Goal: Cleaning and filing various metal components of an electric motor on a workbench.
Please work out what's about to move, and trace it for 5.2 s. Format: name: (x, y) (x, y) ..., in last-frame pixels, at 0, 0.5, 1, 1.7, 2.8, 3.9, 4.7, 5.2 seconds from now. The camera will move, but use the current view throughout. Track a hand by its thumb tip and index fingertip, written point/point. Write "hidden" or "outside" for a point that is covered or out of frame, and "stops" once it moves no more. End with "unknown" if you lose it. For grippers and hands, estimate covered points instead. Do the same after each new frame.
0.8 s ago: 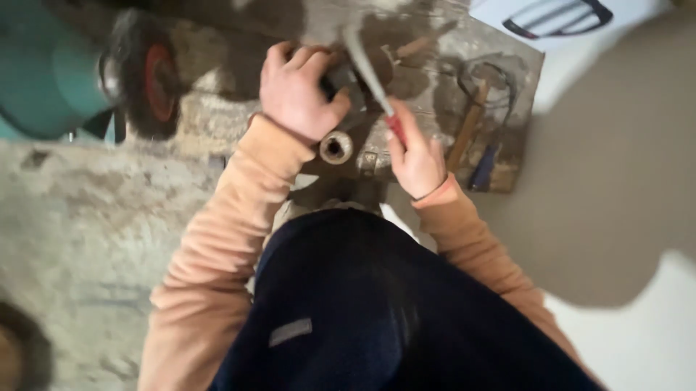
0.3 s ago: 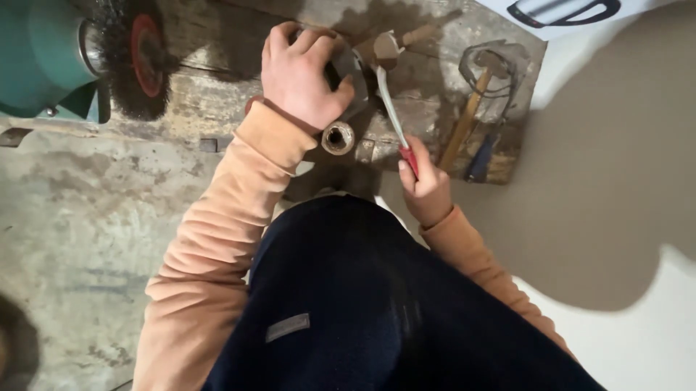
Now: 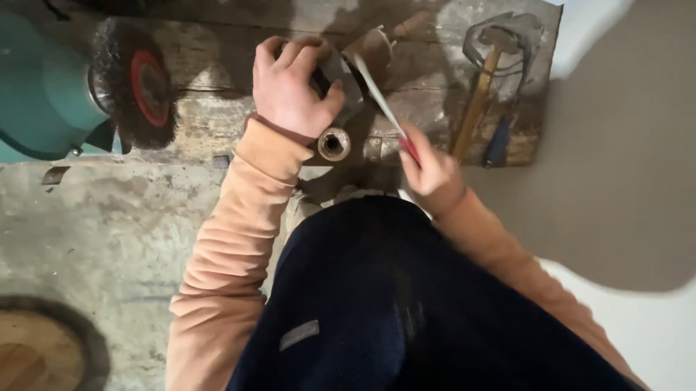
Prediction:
metal file with red handle: (387, 111) (379, 60) (393, 96) (399, 107) (390, 81) (370, 57) (392, 82) (402, 43)
right hand: (400, 141)/(400, 110) (395, 111)/(398, 77) (404, 126)/(408, 98) (408, 131)/(410, 102) (399, 117)/(407, 86) (382, 93)/(379, 58) (407, 118)/(411, 80) (407, 86)/(412, 53)

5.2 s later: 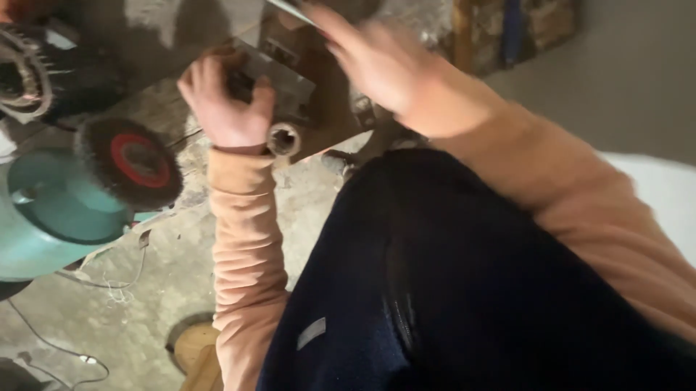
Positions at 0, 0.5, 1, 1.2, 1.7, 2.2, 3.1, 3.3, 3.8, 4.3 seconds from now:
metal file with red handle: (296, 13) (311, 37) (298, 20) (325, 56) outside (301, 76) (272, 55) (285, 14) (403, 93) (373, 60)
left hand: (261, 86)/(240, 61) (259, 84)/(235, 63) (261, 86)/(239, 65) (258, 86)/(234, 62) (257, 89)/(231, 63) (254, 90)/(220, 64) (249, 93)/(224, 66) (247, 92)/(223, 62) (252, 88)/(236, 60) (242, 80)/(233, 65)
right hand: (330, 50)/(311, 17) (362, 77)/(338, 37) (343, 57)/(320, 22) (363, 77)/(342, 43) (322, 56)/(290, 17) (329, 96)/(302, 68) (321, 114)/(289, 67) (316, 65)/(298, 30) (418, 129)/(415, 118) (408, 90)/(400, 88)

